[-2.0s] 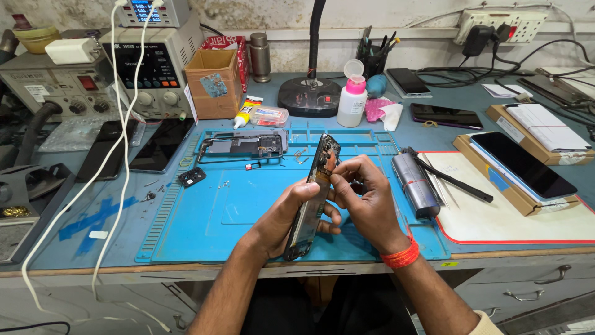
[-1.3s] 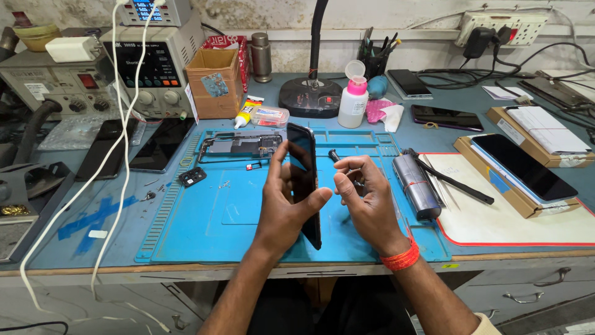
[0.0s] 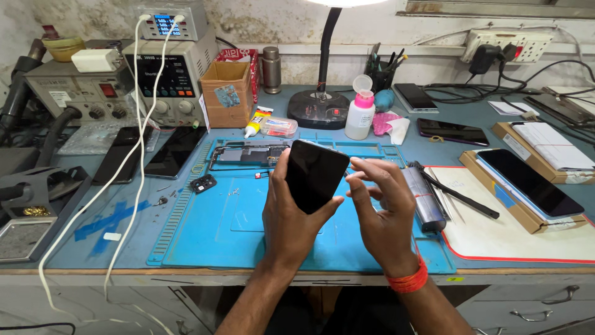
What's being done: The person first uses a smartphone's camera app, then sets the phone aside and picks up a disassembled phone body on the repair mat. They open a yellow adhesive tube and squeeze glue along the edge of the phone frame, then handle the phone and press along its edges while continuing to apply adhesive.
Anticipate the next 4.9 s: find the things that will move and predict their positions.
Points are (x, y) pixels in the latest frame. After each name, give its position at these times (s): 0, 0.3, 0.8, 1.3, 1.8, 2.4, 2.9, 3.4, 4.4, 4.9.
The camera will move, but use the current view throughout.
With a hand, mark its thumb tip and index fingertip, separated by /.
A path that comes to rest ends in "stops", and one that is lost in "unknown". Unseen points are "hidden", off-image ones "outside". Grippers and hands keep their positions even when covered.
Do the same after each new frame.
black smartphone with exposed back: (314, 177) (313, 177) (283, 187) (285, 186) (301, 170) (311, 180) stops
left hand: (342, 201)/(286, 150) (343, 197)/(286, 150) (289, 174)/(264, 161) (279, 176)/(255, 162) (299, 179)/(276, 137) (322, 195)/(289, 146) (325, 198)/(293, 146) (325, 198)/(295, 149) (326, 199)/(301, 154) (325, 198)/(300, 154)
right hand: (350, 179)/(352, 158) (345, 179)/(342, 163) (320, 218)/(313, 213) (317, 221)/(317, 199) (335, 203)/(320, 193) (328, 212)/(320, 198) (328, 214)/(322, 197) (328, 214)/(324, 196) (328, 214)/(324, 193) (329, 214)/(326, 192)

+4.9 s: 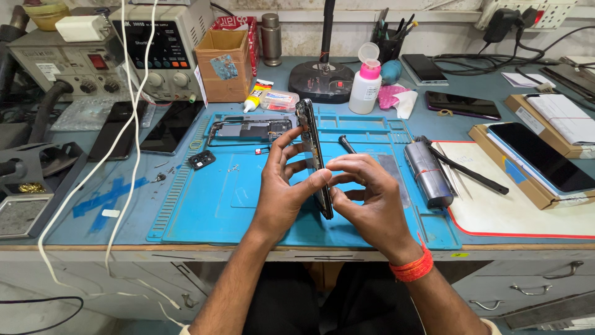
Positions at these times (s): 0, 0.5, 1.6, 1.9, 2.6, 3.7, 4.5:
black smartphone with exposed back: (315, 158) (316, 159) (316, 150) (322, 149) (329, 154) (336, 160) (343, 164)
left hand: (328, 175)/(302, 130) (327, 176)/(302, 130) (330, 171)/(279, 124) (314, 168)/(291, 126) (317, 173)/(298, 129) (315, 184)/(309, 142) (338, 193)/(332, 156)
right hand: (332, 191)/(328, 168) (332, 190)/(328, 168) (332, 188)/(328, 164) (335, 181)/(330, 164) (341, 181)/(336, 164) (346, 186)/(343, 167) (324, 211)/(352, 146)

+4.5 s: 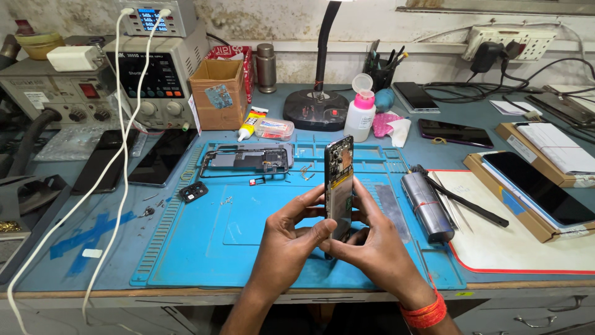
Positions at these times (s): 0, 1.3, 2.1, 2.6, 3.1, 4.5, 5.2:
black smartphone with exposed back: (339, 194) (327, 197) (326, 196) (310, 211) (297, 210) (301, 208) (302, 207)
left hand: (336, 224)/(328, 185) (317, 211)/(310, 178) (314, 208)/(306, 174) (330, 229)/(306, 175) (321, 228)/(296, 176) (330, 242)/(290, 169) (334, 249)/(290, 171)
right hand: (321, 243)/(348, 174) (343, 220)/(350, 183) (343, 221)/(347, 182) (323, 249)/(317, 209) (316, 258)/(306, 207) (329, 256)/(315, 204) (338, 241)/(329, 201)

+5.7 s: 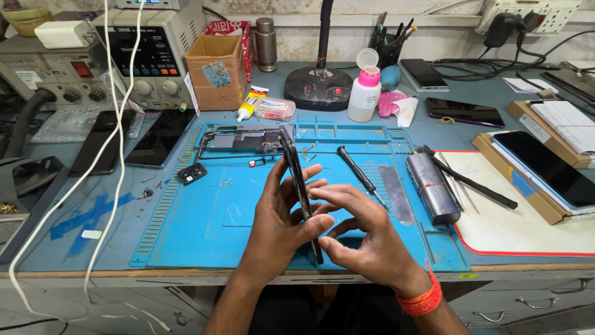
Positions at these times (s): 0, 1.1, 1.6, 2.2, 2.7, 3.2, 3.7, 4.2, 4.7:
black smartphone with exposed back: (301, 193) (303, 191) (295, 183) (276, 165) (289, 179) (291, 187) stops
yellow adhesive tube: (252, 101) (252, 101) (252, 101) (252, 101) (252, 101) (252, 101) (251, 107) (253, 65) (318, 162)
small white tube cap: (240, 118) (240, 118) (240, 118) (240, 118) (240, 118) (240, 118) (233, 114) (201, 77) (270, 169)
left hand: (328, 219)/(295, 156) (329, 215)/(298, 155) (316, 199)/(310, 172) (326, 213)/(288, 172) (233, 191)/(199, 162) (253, 132)/(244, 118) (243, 123)/(239, 117) (228, 126)/(223, 116) (283, 208)/(283, 193)
right hand: (322, 244)/(310, 191) (328, 238)/(321, 189) (336, 208)/(329, 176) (323, 234)/(311, 189) (326, 233)/(321, 187) (327, 236)/(317, 189) (325, 239)/(314, 191) (346, 185)/(338, 163) (383, 162)/(332, 161)

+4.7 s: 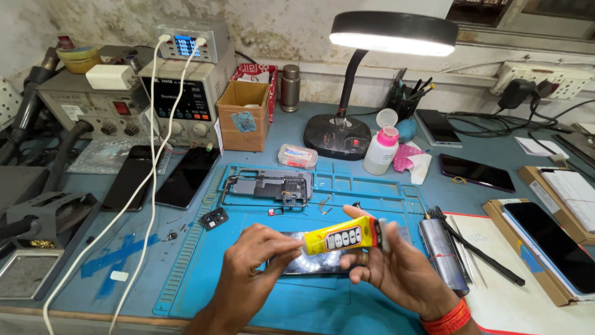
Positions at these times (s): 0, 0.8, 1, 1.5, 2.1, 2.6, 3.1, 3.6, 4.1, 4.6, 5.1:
black smartphone with exposed back: (314, 259) (314, 259) (314, 259) (314, 259) (314, 259) (314, 259) (314, 259) (314, 259) (314, 259) (322, 253) (326, 240)
yellow adhesive tube: (340, 237) (346, 247) (351, 240) (352, 245) (349, 242) (343, 247) (348, 245) (352, 244) (370, 236) (381, 231) (402, 230)
small white tube cap: (297, 245) (306, 246) (308, 241) (310, 248) (305, 242) (291, 240) (294, 239) (282, 239) (254, 239) (242, 236) (242, 236)
left hand: (297, 256)/(298, 243) (305, 242)/(306, 239) (310, 252)/(308, 239) (313, 257)/(310, 241) (307, 252)/(308, 234) (296, 243)/(293, 236) (299, 248)/(297, 228) (282, 226)/(265, 246) (254, 244)/(243, 241) (302, 287)/(316, 238) (314, 262)/(320, 200)
right hand: (396, 222)/(346, 211) (346, 252)/(341, 237) (356, 241)/(350, 230) (358, 240)/(351, 231) (361, 236)/(349, 229) (360, 239)/(348, 231) (366, 237)/(350, 229) (374, 234)/(355, 229) (397, 229)/(377, 226) (401, 233)/(389, 224) (422, 233)/(406, 222)

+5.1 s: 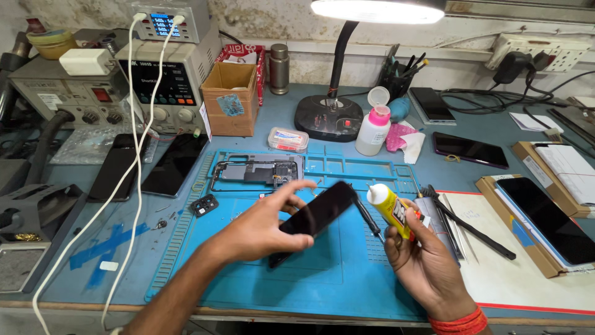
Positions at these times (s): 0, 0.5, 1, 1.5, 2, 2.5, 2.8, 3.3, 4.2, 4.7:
black smartphone with exposed back: (313, 221) (298, 207) (301, 212) (318, 225) (312, 224) (315, 218) (316, 221) (316, 219) (310, 217) (301, 218)
yellow adhesive tube: (395, 210) (381, 212) (386, 195) (388, 175) (368, 175) (362, 174) (362, 174) (364, 172) (392, 194) (382, 210)
left hand: (307, 246)/(313, 184) (308, 219)/(267, 174) (319, 220)/(247, 192) (301, 224)/(280, 215) (297, 220)/(281, 223) (300, 220)/(290, 214) (302, 233)/(306, 221) (303, 235)/(306, 220) (303, 226)/(298, 219) (303, 223)/(301, 217)
right hand: (416, 213)/(400, 202) (402, 213)/(388, 204) (403, 208)/(393, 199) (403, 185)/(401, 180) (382, 177)/(378, 174) (375, 176)/(373, 171) (376, 176)/(373, 172) (378, 175)/(375, 170) (405, 191)/(401, 180) (391, 209)/(392, 192)

